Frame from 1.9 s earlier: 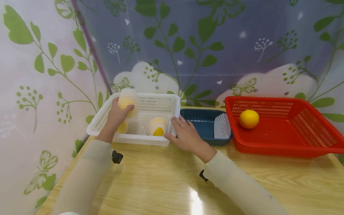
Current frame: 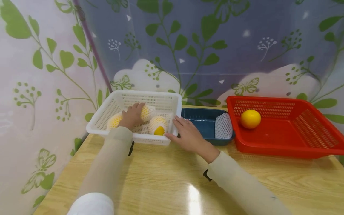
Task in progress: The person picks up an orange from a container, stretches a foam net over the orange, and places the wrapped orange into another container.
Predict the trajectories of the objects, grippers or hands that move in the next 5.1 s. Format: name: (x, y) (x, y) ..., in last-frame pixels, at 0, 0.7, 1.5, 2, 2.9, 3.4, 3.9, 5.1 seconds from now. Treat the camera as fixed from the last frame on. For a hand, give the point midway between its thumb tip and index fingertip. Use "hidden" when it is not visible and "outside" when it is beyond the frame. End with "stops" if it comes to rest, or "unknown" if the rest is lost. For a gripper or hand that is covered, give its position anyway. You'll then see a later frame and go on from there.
left hand: (147, 112) (148, 113) (168, 108) (203, 128) (242, 137) stops
right hand: (170, 126) (171, 124) (198, 121) (234, 114) (244, 104) (242, 110) (241, 114) (242, 110)

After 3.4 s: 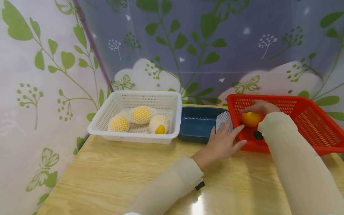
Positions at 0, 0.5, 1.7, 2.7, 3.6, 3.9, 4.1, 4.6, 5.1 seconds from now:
orange: (251, 118) (251, 118) (251, 113) (252, 109) (225, 129) (219, 132) (218, 133) (201, 132) (201, 144)
left hand: (241, 132) (241, 135) (241, 134) (232, 125) (214, 120) (215, 123) (214, 124) (202, 126) (201, 140)
right hand: (243, 109) (242, 113) (243, 108) (241, 106) (221, 129) (216, 133) (214, 133) (219, 124) (204, 138)

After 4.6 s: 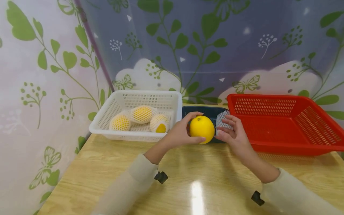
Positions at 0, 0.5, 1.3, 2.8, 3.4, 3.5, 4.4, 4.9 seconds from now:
orange: (202, 130) (203, 142) (203, 154) (202, 160) stops
white foam net: (224, 122) (224, 122) (224, 122) (224, 122) (224, 122) (224, 122) (218, 125) (217, 128)
left hand: (203, 125) (202, 139) (200, 150) (199, 153) stops
right hand: (219, 123) (205, 136) (204, 149) (208, 134) (212, 126) (212, 125) (215, 131) (215, 130)

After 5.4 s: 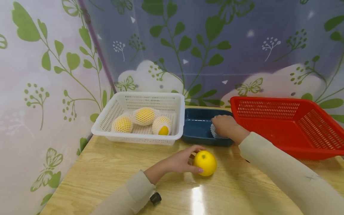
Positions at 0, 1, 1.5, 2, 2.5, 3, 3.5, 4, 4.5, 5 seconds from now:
white foam net: (217, 130) (223, 126) (221, 134) (220, 142) (218, 142) (222, 154) (220, 156) (214, 144) (213, 148) (210, 156)
left hand: (203, 157) (201, 148) (195, 131) (193, 132) (194, 134) (197, 138) (198, 138) (193, 137) (194, 149) unknown
right hand: (213, 125) (220, 121) (222, 125) (220, 131) (223, 125) (205, 137) (208, 139) (210, 137) (213, 145) (215, 151)

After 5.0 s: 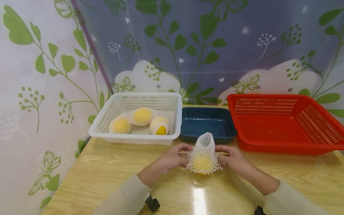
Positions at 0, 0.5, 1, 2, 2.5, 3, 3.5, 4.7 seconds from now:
orange: (203, 162) (203, 162) (203, 161) (202, 147) (202, 144) (205, 143) (205, 135) (202, 134)
white foam net: (204, 155) (203, 157) (204, 155) (202, 140) (202, 137) (205, 136) (205, 128) (203, 129)
right hand: (213, 150) (210, 155) (209, 153) (211, 140) (209, 134) (211, 132) (211, 126) (210, 126)

